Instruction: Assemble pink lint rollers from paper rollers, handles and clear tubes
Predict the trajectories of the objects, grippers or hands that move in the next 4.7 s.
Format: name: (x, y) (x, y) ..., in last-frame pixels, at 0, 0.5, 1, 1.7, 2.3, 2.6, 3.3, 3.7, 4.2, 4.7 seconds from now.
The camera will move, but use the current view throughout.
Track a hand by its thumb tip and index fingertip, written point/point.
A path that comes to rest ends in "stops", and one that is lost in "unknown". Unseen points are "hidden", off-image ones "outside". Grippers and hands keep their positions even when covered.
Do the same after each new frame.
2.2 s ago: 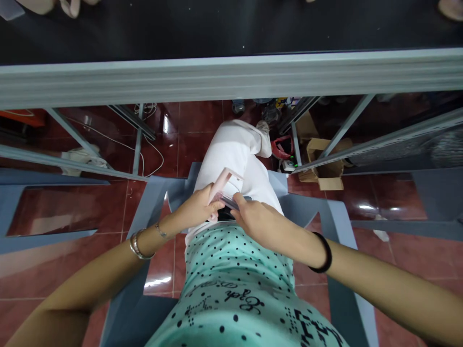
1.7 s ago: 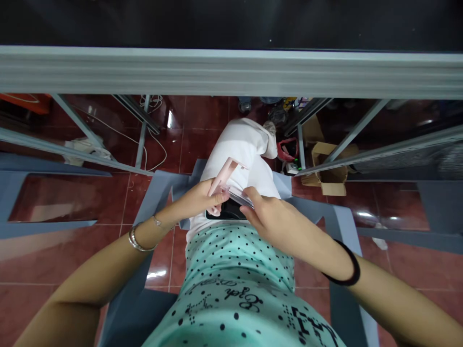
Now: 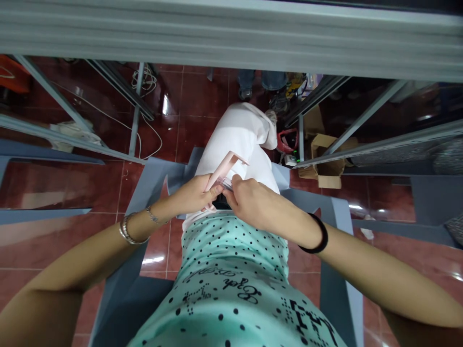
pink U-shaped roller frame: (218, 174) (218, 162) outside hidden hidden hidden hidden hidden hidden hidden
clear tube handle with heart loop: (227, 185) (249, 143) outside outside outside hidden hidden outside hidden outside
left hand: (225, 188)/(219, 195) (222, 187)/(222, 184) (270, 51)/(279, 39) outside outside outside unknown
right hand: (227, 192)/(234, 195) (236, 180)/(236, 182) (339, 18)/(306, 74) unknown

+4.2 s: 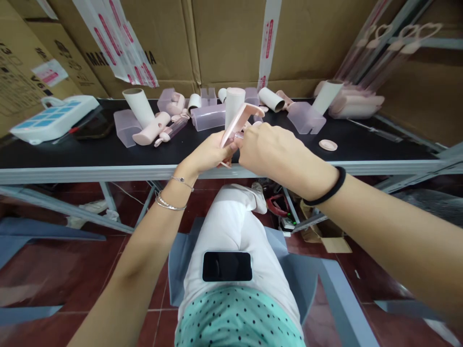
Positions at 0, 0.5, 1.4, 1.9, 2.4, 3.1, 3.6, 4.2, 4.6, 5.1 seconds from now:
pink U-shaped roller frame: (234, 127) (231, 122) (229, 122) (222, 118) (224, 123) (223, 121) (223, 119) (222, 119) (223, 118) (226, 120)
clear tube handle with heart loop: (241, 138) (258, 150) (257, 149) (248, 142) (239, 135) hidden hidden hidden hidden (230, 133)
left hand: (246, 144)/(241, 147) (239, 153)/(237, 147) (232, 154)/(236, 146) (229, 146)/(227, 139) (241, 139)/(234, 144) (238, 132)/(231, 142) (237, 133)/(231, 136) (238, 137)/(233, 119) (236, 136)/(234, 121) (234, 137)/(233, 122)
right hand: (243, 145)/(246, 148) (245, 144)/(242, 142) (246, 136)/(245, 137) (238, 141)/(238, 140) (245, 139)/(241, 130) (242, 133)/(242, 135) (243, 134)/(239, 134) (242, 131)/(240, 130) (239, 129)/(239, 122) (233, 137)/(234, 122)

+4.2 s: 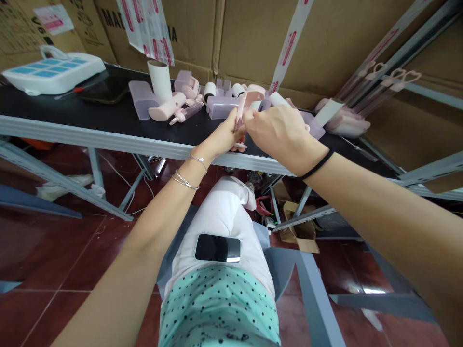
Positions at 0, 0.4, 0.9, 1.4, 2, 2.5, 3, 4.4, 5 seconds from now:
pink U-shaped roller frame: (242, 110) (243, 109) (245, 112) (278, 112) (318, 179) (334, 190) (323, 190) (305, 122) (303, 121)
clear tube handle with heart loop: hidden hidden (248, 124) (284, 130) hidden hidden hidden (314, 139) (313, 139)
assembled pink lint roller: (350, 126) (350, 126) (350, 126) (350, 126) (350, 126) (350, 126) (350, 126) (377, 112) (394, 106)
left hand: (255, 129)/(252, 112) (252, 128)/(251, 114) (250, 128)/(249, 115) (246, 118)/(251, 107) (307, 193)/(314, 167) (332, 203)/(332, 178) (323, 204)/(318, 181) (313, 129)/(298, 133) (310, 128)/(295, 132)
right hand: (262, 123)/(257, 123) (260, 121)/(256, 116) (251, 127)/(253, 115) (279, 141)/(277, 134) (298, 182)/(301, 169) (306, 199)/(304, 194) (308, 200)/(303, 202) (421, 92)/(403, 94) (440, 87)/(436, 76)

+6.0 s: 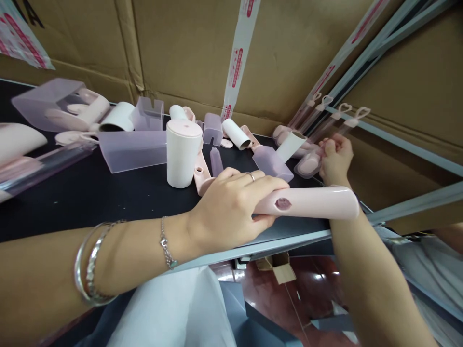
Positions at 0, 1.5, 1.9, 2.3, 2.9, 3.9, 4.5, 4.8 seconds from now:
pink U-shaped roller frame: (291, 203) (274, 173) (270, 174) (265, 164) (265, 172) (255, 172) (272, 178) (267, 176)
clear tube handle with heart loop: hidden (286, 199) (297, 190) (309, 202) (302, 205) (294, 202) (305, 204) (297, 204)
left hand: (270, 205)/(284, 194) (281, 194)/(261, 185) (278, 191)/(261, 196) (275, 169)/(267, 179) (294, 199)/(272, 190) (278, 201)/(274, 193) (276, 219)/(273, 194) (283, 205)/(272, 189)

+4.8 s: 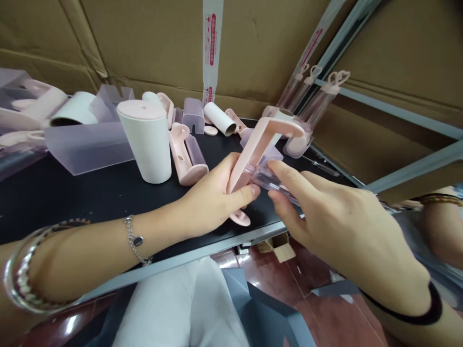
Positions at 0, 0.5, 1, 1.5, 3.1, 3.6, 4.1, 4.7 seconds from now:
pink U-shaped roller frame: (248, 160) (246, 158) (244, 161) (240, 161) (240, 161) (273, 153) (265, 167) (254, 161)
clear tube handle with heart loop: (282, 187) (275, 181) (263, 177) (254, 175) (248, 174) (282, 188) (328, 206) (289, 202)
left hand: (267, 189)/(255, 174) (280, 190)/(251, 176) (278, 185)/(248, 180) (263, 185)/(245, 186) (258, 188)/(248, 180) (268, 177)/(267, 142) (256, 191)/(246, 170) (243, 188)/(242, 175)
right hand: (277, 197)/(272, 172) (276, 198)/(275, 179) (270, 201)/(276, 187) (286, 194)/(264, 182) (272, 188)/(255, 167) (261, 184)/(263, 164) (305, 207)/(309, 186) (281, 210)/(276, 180)

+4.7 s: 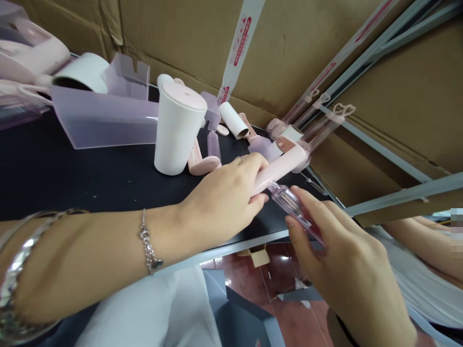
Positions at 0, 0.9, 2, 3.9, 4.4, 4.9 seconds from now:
pink U-shaped roller frame: (275, 170) (275, 160) (257, 162) (248, 181) stops
clear tube handle with heart loop: (300, 214) (306, 189) (262, 183) stops
second clear tube handle with heart loop: (18, 114) (18, 114) (18, 114) (18, 114) (49, 162) hidden
left hand: (260, 194)/(262, 181) (268, 176)/(276, 160) (235, 187)/(255, 163) outside outside unknown
right hand: (296, 221)/(293, 191) (296, 197)/(297, 177) (335, 129)/(355, 123) unknown

